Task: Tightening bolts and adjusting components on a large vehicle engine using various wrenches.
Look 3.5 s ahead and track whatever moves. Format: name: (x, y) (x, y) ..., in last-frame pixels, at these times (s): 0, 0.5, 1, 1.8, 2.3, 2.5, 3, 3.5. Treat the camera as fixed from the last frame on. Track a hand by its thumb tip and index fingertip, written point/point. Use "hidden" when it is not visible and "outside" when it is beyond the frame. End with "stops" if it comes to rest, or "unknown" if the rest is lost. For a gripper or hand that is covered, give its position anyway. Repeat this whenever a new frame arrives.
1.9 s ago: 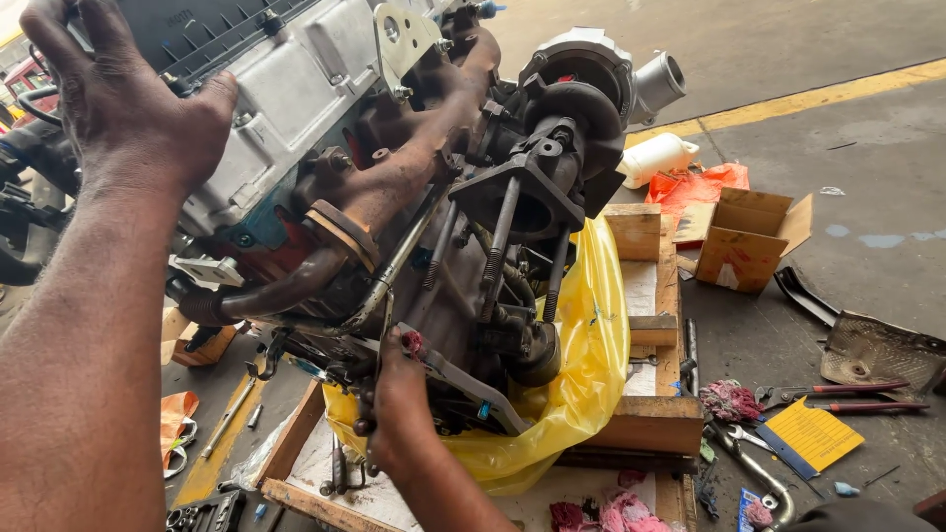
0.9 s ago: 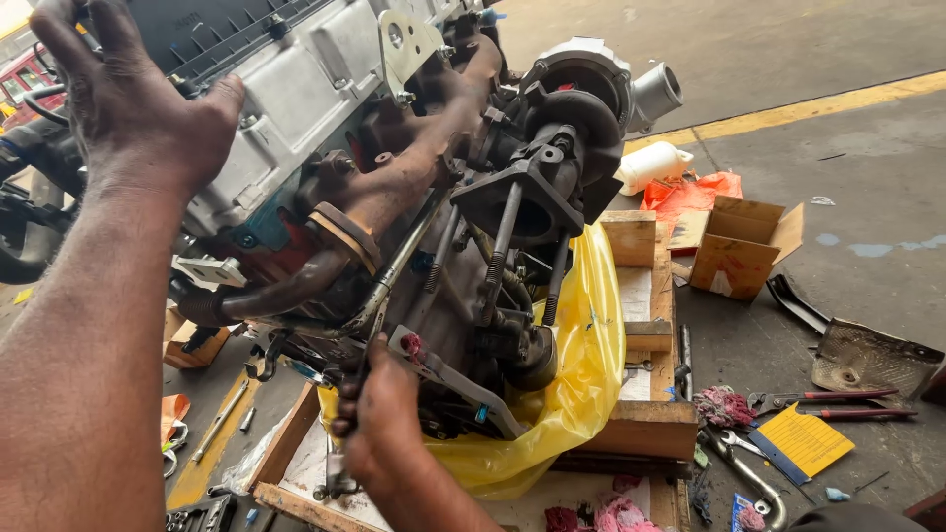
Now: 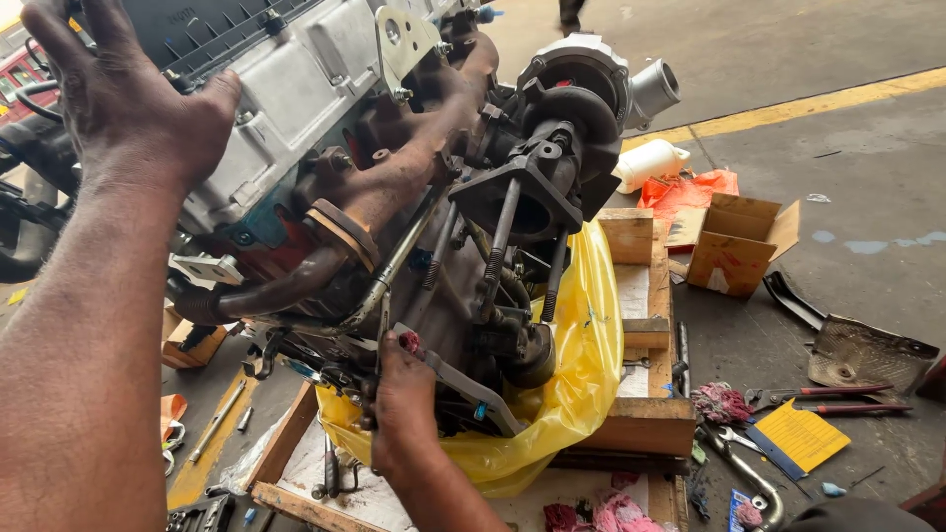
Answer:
long offset ring wrench: (377, 372) (352, 374) (379, 372) (340, 360) (369, 368) (372, 368) (367, 376) (366, 351)
right hand: (389, 336)/(372, 354) (379, 347)/(352, 364) (393, 342)/(381, 360) (352, 353)/(333, 377) (383, 346)/(365, 377) (387, 348)/(372, 386) (381, 352)/(364, 391) (374, 345)/(352, 383)

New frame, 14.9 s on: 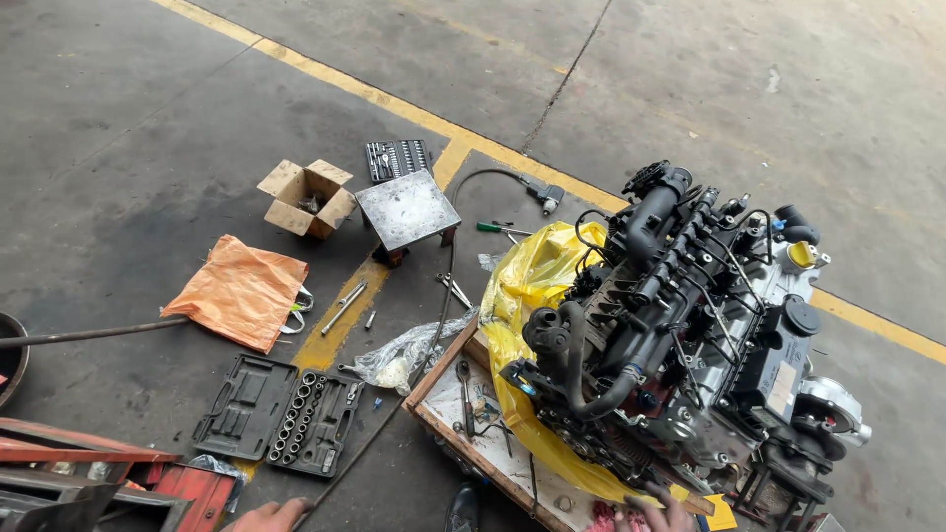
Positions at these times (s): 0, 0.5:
left hand: (297, 531)/(307, 503) (318, 491)/(316, 452)

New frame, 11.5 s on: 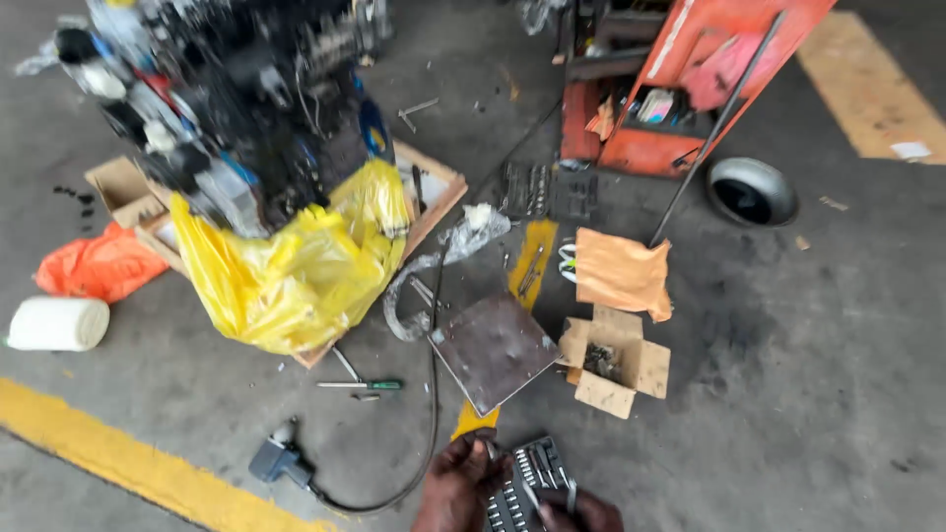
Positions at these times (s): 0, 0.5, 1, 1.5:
chrome socket extension bar: hidden (466, 500) (414, 439) (403, 281)
small silver wrench: hidden (527, 503) (471, 354) (436, 261)
left hand: (479, 441)/(490, 433) (447, 486)/(463, 469) (396, 423)/(402, 414) (388, 262)/(389, 259)

